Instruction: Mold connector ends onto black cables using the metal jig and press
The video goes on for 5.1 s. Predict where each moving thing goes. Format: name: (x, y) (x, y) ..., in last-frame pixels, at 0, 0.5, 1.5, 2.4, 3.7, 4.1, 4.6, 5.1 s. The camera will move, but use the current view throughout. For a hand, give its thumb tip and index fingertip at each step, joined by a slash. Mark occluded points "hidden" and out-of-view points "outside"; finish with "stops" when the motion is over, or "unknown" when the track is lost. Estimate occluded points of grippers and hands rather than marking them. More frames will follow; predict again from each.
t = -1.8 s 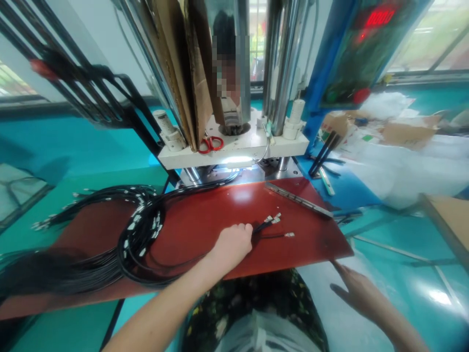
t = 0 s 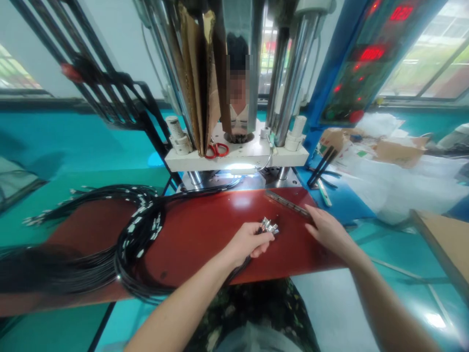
black cable bundle with connectors: (169, 291) (163, 300) (172, 290) (170, 287) (166, 286) stops
metal jig bar: (292, 206) (280, 210) (270, 206) (273, 212) (263, 211) (268, 213) (263, 212) (267, 214)
left hand: (275, 235)/(270, 240) (270, 238)/(267, 241) (276, 240)/(268, 246) (275, 238)/(267, 239) (267, 228)/(263, 232) (261, 217)/(257, 224) (265, 222)/(260, 228) (257, 217)/(252, 221)
right hand: (306, 222)/(300, 209) (290, 232)/(287, 234) (279, 231)/(271, 224) (283, 232)/(276, 222) (273, 233)/(269, 220) (279, 233)/(273, 220) (274, 233)/(270, 220) (279, 233)/(273, 220)

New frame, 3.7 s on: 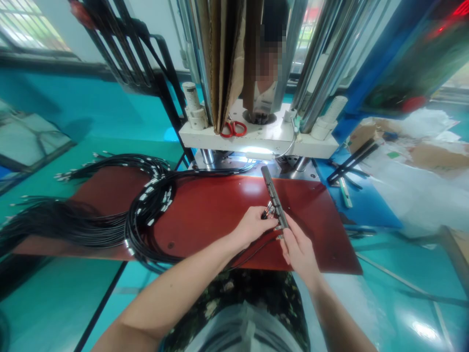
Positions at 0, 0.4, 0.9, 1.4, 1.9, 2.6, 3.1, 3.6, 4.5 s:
black cable bundle with connectors: (172, 262) (172, 260) (172, 260) (172, 262) (173, 259) (170, 259) (164, 261) (165, 258) (160, 261)
left hand: (280, 221)/(274, 224) (275, 208)/(269, 214) (278, 214)/(271, 219) (270, 207)/(264, 210) (269, 205)/(266, 216) (267, 204)/(266, 212) (258, 193)/(257, 203) (261, 197)/(256, 205) (256, 196)/(253, 201)

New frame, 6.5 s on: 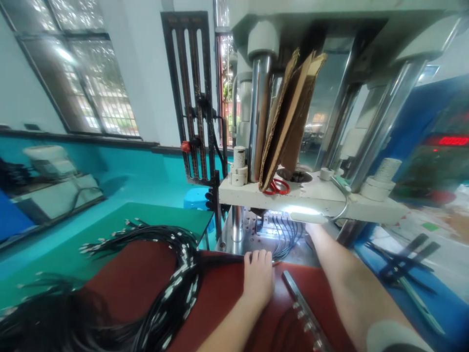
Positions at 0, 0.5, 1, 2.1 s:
black cable bundle with connectors: (220, 258) (222, 258) (225, 264) outside
left hand: (272, 267)/(272, 257) (272, 267)/(273, 256) (291, 275)/(276, 249) outside

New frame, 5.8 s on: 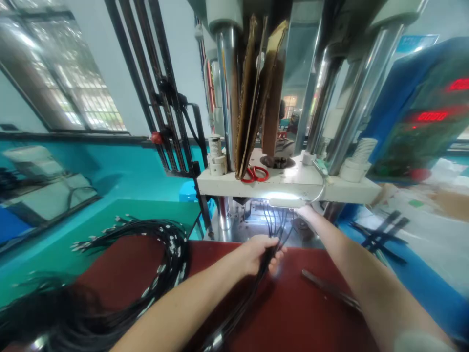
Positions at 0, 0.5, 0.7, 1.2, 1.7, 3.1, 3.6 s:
black cable bundle with connectors: (245, 298) (257, 264) (259, 263) (264, 266) (265, 267) (262, 273) (263, 268)
left hand: (277, 239)/(285, 250) (281, 230)/(284, 239) (280, 232)/(285, 240) (259, 222)/(270, 210) (261, 218)/(273, 212) (266, 212)/(264, 202) (268, 217)/(268, 206)

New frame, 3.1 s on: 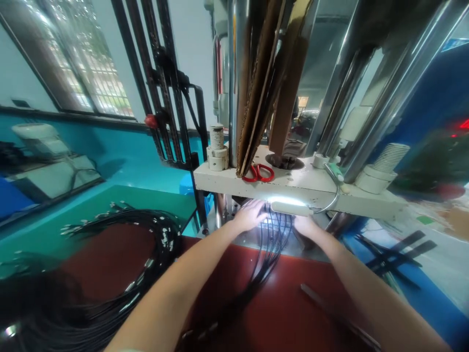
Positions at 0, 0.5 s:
right hand: (287, 214)/(282, 207) (277, 216)/(265, 211)

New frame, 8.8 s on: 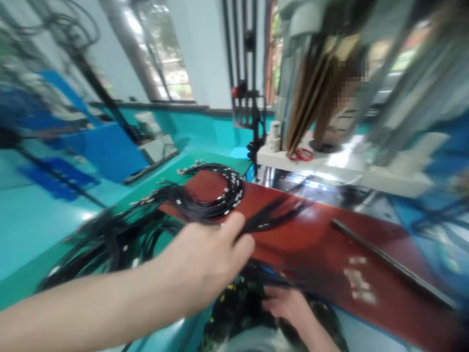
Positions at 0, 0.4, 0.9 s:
black cable bundle with connectors: (282, 278) (282, 278) (281, 221)
black cable bundle with connectors: (238, 231) (274, 238) (264, 229)
left hand: (225, 252)/(238, 246) (273, 248)/(277, 250) (371, 287)/(359, 286)

